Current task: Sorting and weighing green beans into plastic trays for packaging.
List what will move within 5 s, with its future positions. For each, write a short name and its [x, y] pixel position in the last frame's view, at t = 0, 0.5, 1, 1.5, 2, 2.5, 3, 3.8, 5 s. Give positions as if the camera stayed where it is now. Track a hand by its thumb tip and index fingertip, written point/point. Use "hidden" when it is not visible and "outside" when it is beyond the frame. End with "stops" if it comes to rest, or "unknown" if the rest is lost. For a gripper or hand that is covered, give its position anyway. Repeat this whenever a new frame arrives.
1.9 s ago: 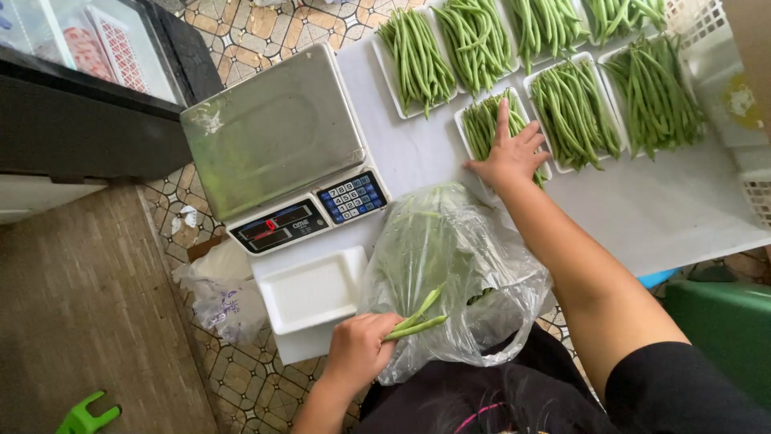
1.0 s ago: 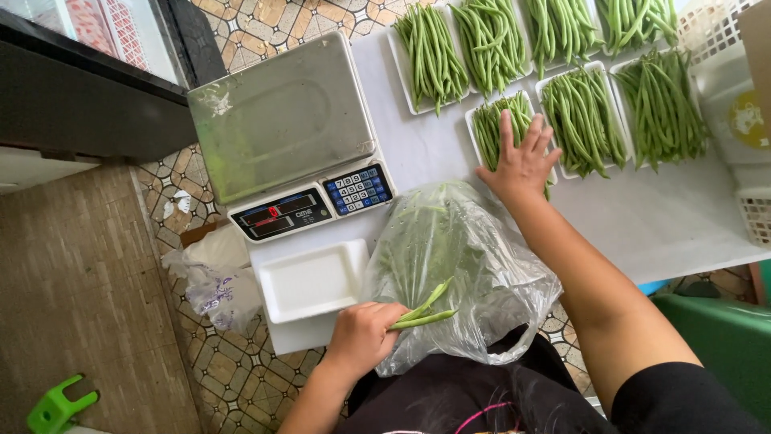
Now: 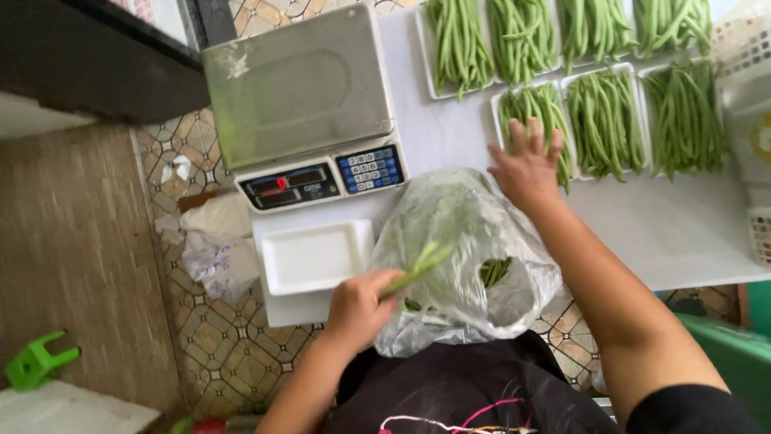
bunch of green beans: [404, 277] [267, 242] [330, 302] [332, 302] [324, 290] [333, 309] [349, 309] [336, 337] [330, 290]
left hand: [400, 299]/[407, 281] [278, 249]/[301, 242] [338, 306]/[357, 311] [337, 313]/[365, 301] [325, 271]/[351, 287] [355, 288]/[366, 300] [365, 297]/[359, 317] [361, 296]/[371, 313] [340, 304]/[355, 288]
right hand: [492, 169]/[493, 146] [607, 382]/[567, 384] [337, 280]/[343, 273] [356, 264]/[363, 261] [354, 355]/[355, 343] [319, 362]/[313, 349] [358, 360]/[344, 357] [309, 399]/[309, 384] [325, 269]/[328, 260]

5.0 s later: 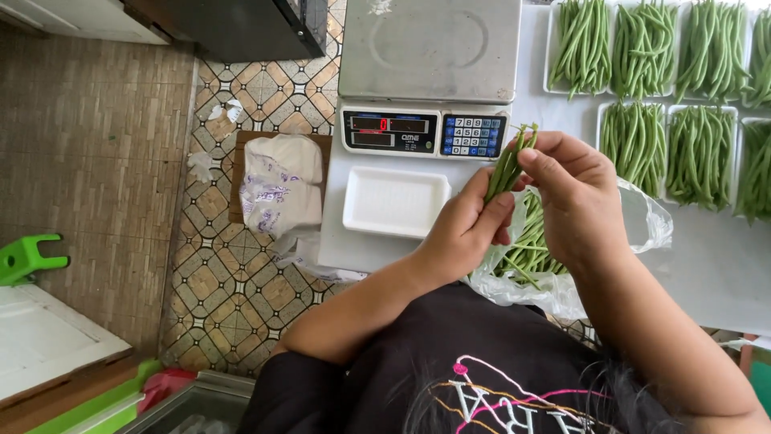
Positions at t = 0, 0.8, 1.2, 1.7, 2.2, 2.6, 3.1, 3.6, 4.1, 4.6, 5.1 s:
bunch of green beans: [504, 178] [427, 158] [341, 250] [368, 242] [345, 254] [333, 257] [316, 217] [318, 216] [360, 209] [415, 201] [396, 211]
empty white foam tray: [396, 203] [396, 203] [395, 201] [399, 198] [371, 218] [360, 218] [363, 203] stops
clear plastic bag of green beans: [557, 241] [557, 241] [557, 241] [535, 221] [523, 223] [539, 240] [495, 243] [489, 243] [509, 239] [514, 247] [514, 247]
left hand: [509, 194]/[524, 185] [440, 178]/[454, 168] [353, 214]/[351, 232] [378, 206]/[379, 227] [353, 215]/[350, 234] [345, 217]/[335, 231] [338, 195]/[330, 207] [334, 197]/[339, 208] [469, 204]/[462, 165] [433, 210]/[440, 211] [410, 214]/[419, 215]
right hand: [517, 152]/[517, 146] [554, 170]/[561, 140] unknown

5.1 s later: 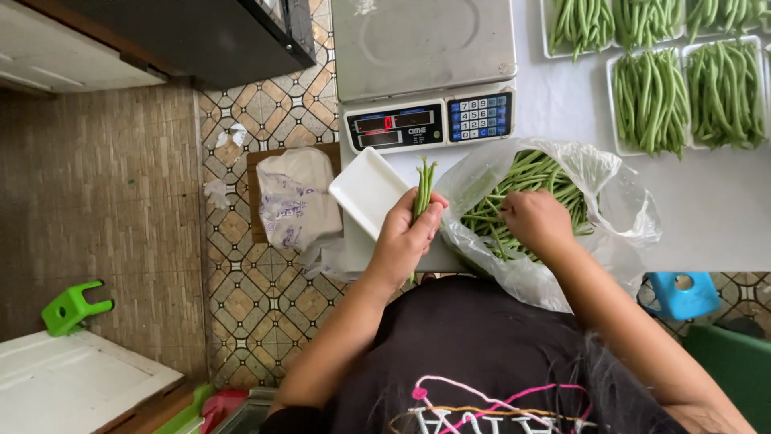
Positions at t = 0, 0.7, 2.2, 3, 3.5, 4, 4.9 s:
bunch of green beans: [422, 205] [427, 189] [484, 236] [406, 219] [401, 229] [417, 228] [524, 209]
left hand: [437, 206]/[445, 206] [434, 168]/[457, 182] [494, 212]/[512, 198] [411, 195]/[423, 195] [405, 203]/[415, 205] [423, 203]/[435, 208] [542, 213]/[548, 203]
right hand: [505, 216]/[508, 215] [509, 204]/[509, 194] [482, 238]/[485, 235] [478, 200]/[481, 199] [493, 193]/[493, 188] [518, 206]/[520, 198] [565, 196]/[579, 166]

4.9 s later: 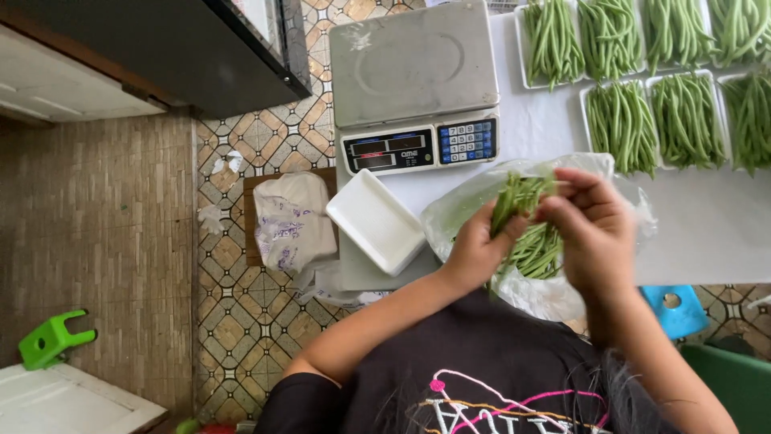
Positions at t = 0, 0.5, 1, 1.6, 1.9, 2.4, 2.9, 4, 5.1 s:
bunch of green beans: [508, 217] [466, 217] [427, 199] [418, 227] [440, 233] [472, 231] [468, 233] [456, 234] [400, 225]
left hand: [524, 220]/[530, 212] [469, 183]/[480, 188] [424, 174]/[439, 163] [416, 196]/[429, 192] [445, 205]/[458, 205] [484, 219]/[491, 207] [483, 225]/[492, 217] [470, 222]/[477, 231] [415, 207]/[424, 209]
right hand: [544, 204]/[555, 177] [518, 242]/[530, 251] [550, 239]/[536, 229] [519, 228]/[516, 220] [503, 236]/[500, 231] [486, 210]/[493, 206] [482, 208]/[487, 199] [474, 213]/[480, 191] [510, 275]/[504, 276]

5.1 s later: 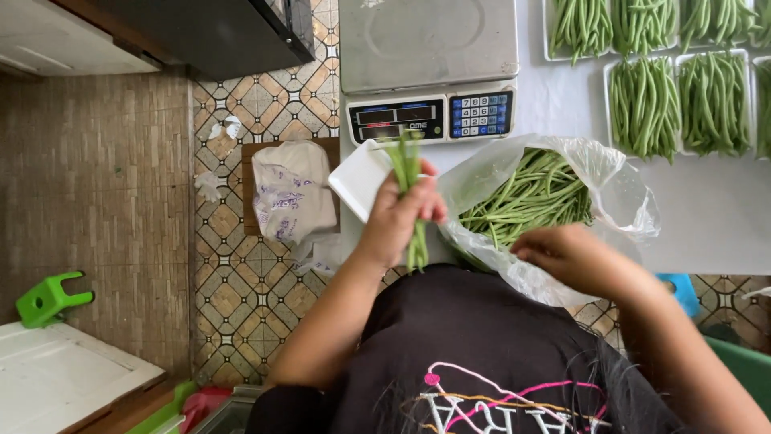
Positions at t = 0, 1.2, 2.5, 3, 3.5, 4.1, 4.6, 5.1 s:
bunch of green beans: [410, 197] [414, 223] [455, 204] [490, 190] [494, 184] [466, 131] [504, 183] [518, 180]
small handful of green beans: hidden hidden [539, 205] [599, 187] [586, 195] [575, 227] [591, 193] [574, 208]
left hand: [427, 179]/[436, 181] [430, 197]/[432, 213] [482, 190]/[484, 190] [522, 179]/[519, 174] [539, 189]/[531, 159] [487, 100]/[502, 106] [536, 165]/[531, 178] [568, 179]/[557, 167]
right hand: [518, 255]/[512, 256] [542, 233]/[546, 233] [534, 208]/[532, 201] [591, 184]/[583, 168] [591, 166]/[580, 151] [559, 192]/[550, 172] [605, 158]/[596, 130] [556, 184]/[561, 136]

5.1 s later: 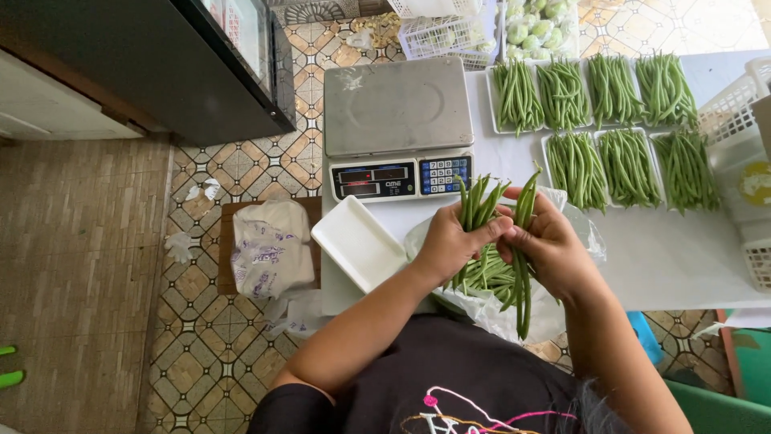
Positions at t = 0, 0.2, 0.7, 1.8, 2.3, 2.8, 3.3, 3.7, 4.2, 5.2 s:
bunch of green beans: [475, 224] [481, 225] [464, 204] [457, 196] [468, 216] [469, 228] [466, 231] [452, 230] stops
small handful of green beans: [522, 247] [524, 252] [514, 245] [524, 227] [531, 220] [519, 225] [506, 234] [505, 245] [492, 228] [519, 228]
left hand: [512, 222]/[504, 214] [516, 226]/[506, 222] [489, 197]/[489, 198] [485, 197]/[489, 193] [496, 211]/[491, 199] [485, 203]/[497, 215] [472, 203]/[481, 202] [448, 198]/[459, 199] [447, 198]/[455, 196] [454, 199]/[463, 197]
right hand: [505, 228]/[506, 191] [507, 235]/[505, 204] [514, 226]/[506, 228] [477, 232]/[484, 216] [491, 210]/[498, 203] [487, 219]/[491, 212] [482, 225]/[478, 216] [488, 224]/[475, 204] [481, 226]/[475, 197] [501, 218]/[509, 192]

